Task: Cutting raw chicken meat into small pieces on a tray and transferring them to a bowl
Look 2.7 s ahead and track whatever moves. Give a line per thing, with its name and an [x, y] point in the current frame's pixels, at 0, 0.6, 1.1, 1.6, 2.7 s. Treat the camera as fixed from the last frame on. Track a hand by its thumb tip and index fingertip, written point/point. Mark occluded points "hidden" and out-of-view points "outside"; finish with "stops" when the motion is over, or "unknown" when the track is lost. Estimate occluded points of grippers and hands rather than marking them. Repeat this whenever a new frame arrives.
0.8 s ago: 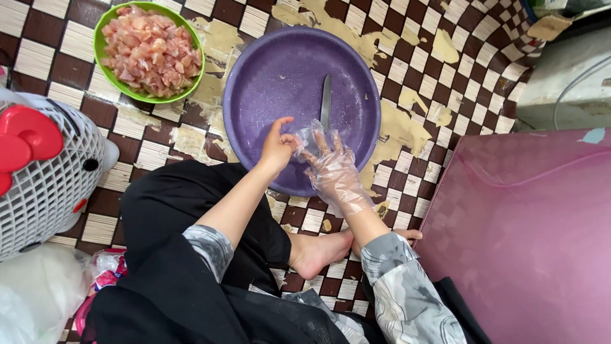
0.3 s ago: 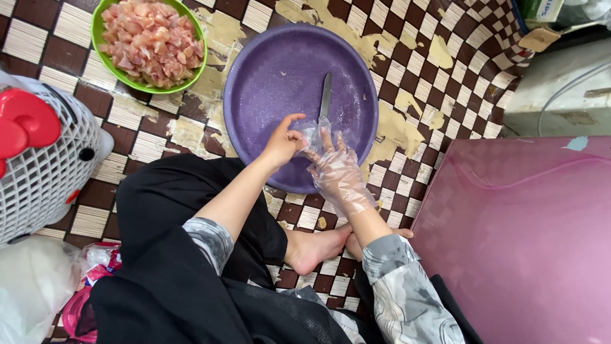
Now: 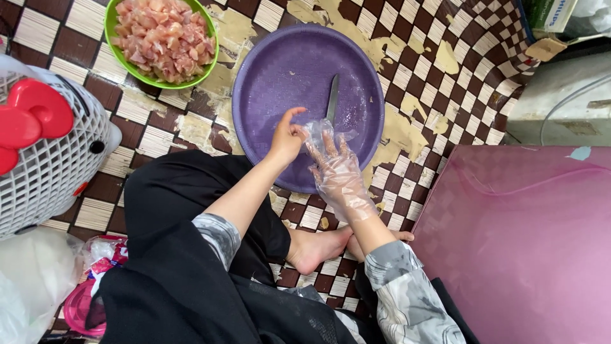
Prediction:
clear plastic glove: [337, 175] [340, 177] [331, 168] [336, 183] [311, 128]
left hand: [305, 134]/[302, 108] [319, 145]/[321, 113] [304, 127]/[309, 96] [315, 154]/[329, 122] [283, 128]/[297, 100]
right hand: [310, 168]/[306, 142] [317, 183]/[306, 156] [303, 172]/[309, 149] [302, 170]/[302, 140] [367, 180]/[370, 175]

